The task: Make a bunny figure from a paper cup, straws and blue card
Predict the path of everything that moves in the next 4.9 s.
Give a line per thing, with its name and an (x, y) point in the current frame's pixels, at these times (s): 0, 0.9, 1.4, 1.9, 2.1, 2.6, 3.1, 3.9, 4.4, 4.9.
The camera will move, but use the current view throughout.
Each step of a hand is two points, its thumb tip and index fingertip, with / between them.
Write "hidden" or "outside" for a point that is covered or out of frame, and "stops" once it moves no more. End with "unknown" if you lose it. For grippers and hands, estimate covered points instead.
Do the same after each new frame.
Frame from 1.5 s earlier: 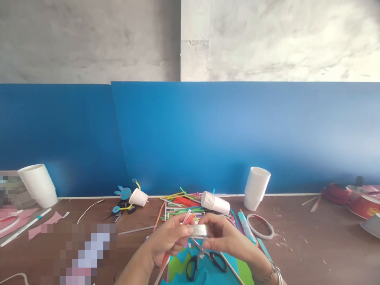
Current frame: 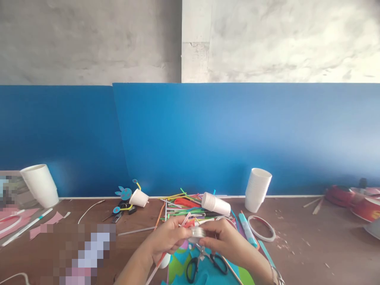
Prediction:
clear tape roll: (198, 232) (199, 233) (199, 233) (199, 232) (198, 234) (199, 234) (199, 230) (198, 223) (196, 226) (197, 226)
bundle of red, orange and pink straws: (179, 230) (181, 229) (181, 228) (182, 227) (183, 227) (183, 227) (183, 226) (175, 217) (181, 219) (184, 217)
left hand: (197, 235)/(194, 232) (198, 235)/(193, 234) (196, 232)/(191, 230) (195, 232)/(191, 229) (195, 231)/(190, 231) (196, 231)/(190, 230) (194, 234)/(191, 231) (191, 215)/(183, 220) (190, 217)/(188, 224) (193, 217)/(189, 224)
right hand: (197, 243)/(199, 247) (200, 240)/(196, 239) (199, 241)/(198, 242) (200, 241)/(198, 242) (200, 243)/(200, 245) (200, 242)/(200, 244) (199, 237)/(198, 239) (199, 229)/(205, 236) (198, 232)/(199, 231) (198, 231)/(199, 230)

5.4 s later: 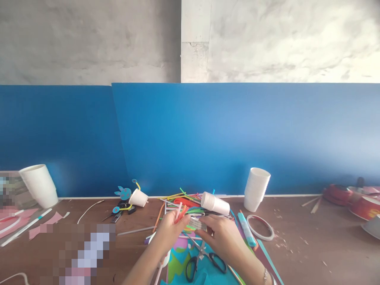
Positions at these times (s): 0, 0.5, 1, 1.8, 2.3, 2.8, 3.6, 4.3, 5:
clear tape roll: (197, 225) (196, 228) (201, 232) (203, 231) hidden hidden hidden hidden hidden
bundle of red, orange and pink straws: (180, 216) (183, 218) (183, 218) (182, 218) (181, 219) (189, 234) (191, 231) (192, 223) (195, 221)
left hand: (190, 214)/(187, 219) (193, 218)/(190, 225) (196, 218)/(189, 227) unknown
right hand: (198, 228)/(199, 227) (198, 233)/(202, 235) (195, 237)/(202, 236) (203, 230)/(195, 226) (199, 227)/(198, 235) (201, 210)/(203, 220) (205, 207)/(206, 221) (197, 215)/(202, 230) (195, 215)/(200, 230)

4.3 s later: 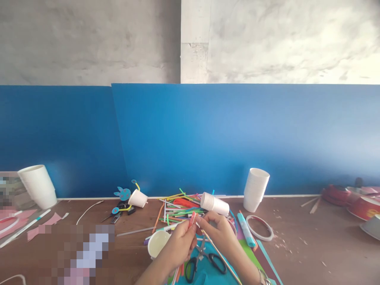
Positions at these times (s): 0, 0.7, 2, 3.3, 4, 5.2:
clear tape roll: hidden hidden (201, 235) (197, 226) (199, 224) (200, 225)
bundle of red, orange and pink straws: (192, 224) (194, 221) (204, 257) (186, 222) (185, 222) (202, 259)
left hand: (199, 218)/(198, 233) (199, 218)/(198, 237) (211, 249)/(209, 284) (195, 221)/(197, 226) (190, 211)/(192, 217) (216, 262)/(211, 262)
right hand: (196, 215)/(202, 230) (195, 216)/(200, 231) (203, 226)/(190, 229) (198, 229)/(189, 217) (201, 229)/(191, 217) (201, 218)/(202, 210)

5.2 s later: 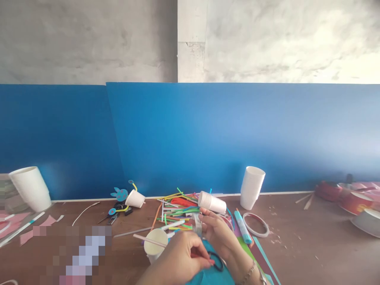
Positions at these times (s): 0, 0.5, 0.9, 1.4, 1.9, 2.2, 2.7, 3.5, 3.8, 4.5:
clear tape roll: (198, 224) (198, 215) (197, 213) (197, 218) (199, 226) (195, 221) (195, 217) (196, 222) (199, 222) (199, 221)
bundle of red, orange and pink straws: (199, 257) (195, 238) (188, 226) (181, 214) (186, 221) (193, 242) (194, 250) (180, 223) (179, 233) (181, 232)
left hand: (213, 259)/(209, 260) (202, 245)/(204, 240) (194, 224)/(194, 225) (187, 210)/(187, 213) (194, 216)/(189, 228) (205, 238)/(191, 245) (208, 245)/(195, 234) (189, 211)/(187, 218) (188, 210)/(187, 219) (189, 211)/(189, 216)
right hand: (199, 216)/(200, 209) (201, 218)/(203, 205) (200, 217)/(199, 204) (197, 223)/(191, 212) (198, 228)/(192, 216) (201, 218)/(194, 208) (203, 220)/(193, 205) (196, 228)/(193, 209) (205, 231)/(191, 213) (206, 231)/(190, 214)

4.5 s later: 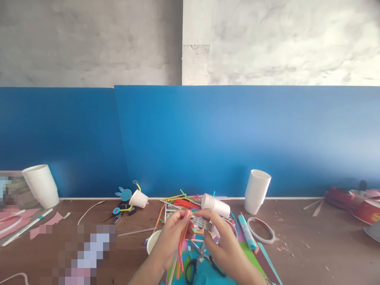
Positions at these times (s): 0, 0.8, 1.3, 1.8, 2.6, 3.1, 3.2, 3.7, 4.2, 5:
clear tape roll: (202, 223) (186, 258) (185, 252) (184, 247) (186, 246) (190, 240) (192, 240) (187, 241) (190, 242) (193, 242)
bundle of red, orange and pink straws: (184, 234) (183, 238) (180, 236) (178, 230) (180, 230) (183, 226) (184, 226) (183, 225) (184, 227) (188, 229)
black-handled scissors: (202, 260) (200, 257) (198, 256) (206, 252) (203, 244) (209, 239) (210, 238) (212, 237) (212, 240) (212, 241)
left hand: (193, 213)/(192, 218) (188, 240)/(189, 245) (182, 235)/(186, 238) (178, 231)/(186, 234) (186, 230)/(192, 237) (189, 224)/(194, 229) (189, 224)/(195, 229) (187, 223)/(193, 229) (188, 225)/(195, 232) (191, 226)/(197, 233)
right hand: (209, 234)/(194, 216) (205, 257)/(205, 250) (200, 260)/(202, 250) (218, 260)/(208, 253) (216, 252)/(202, 247) unknown

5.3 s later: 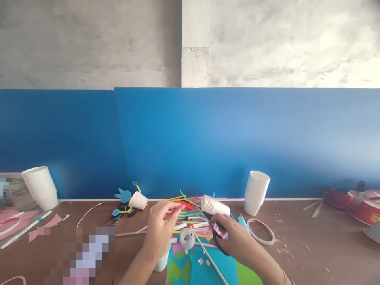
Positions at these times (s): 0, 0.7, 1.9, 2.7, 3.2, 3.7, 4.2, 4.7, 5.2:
bundle of red, orange and pink straws: (172, 214) (200, 250) (200, 234) (202, 233) (196, 227) (191, 225) (192, 228) (196, 239) (200, 239)
black-handled scissors: (215, 228) (207, 219) (208, 259) stops
left hand: (179, 210)/(182, 209) (207, 240)/(203, 229) (201, 228)/(195, 229) (199, 230)/(196, 231) (184, 213)/(184, 211) (195, 219)/(202, 219) (200, 222)/(204, 231) (205, 232)/(211, 241) (196, 225)/(196, 239)
right hand: (216, 239)/(212, 227) (200, 228)/(200, 221) (196, 224)/(197, 226) (196, 221)/(200, 225) (195, 224)/(198, 234) (188, 232)/(190, 243) (206, 241)/(204, 246) (203, 217)/(202, 234) (204, 221)/(204, 232)

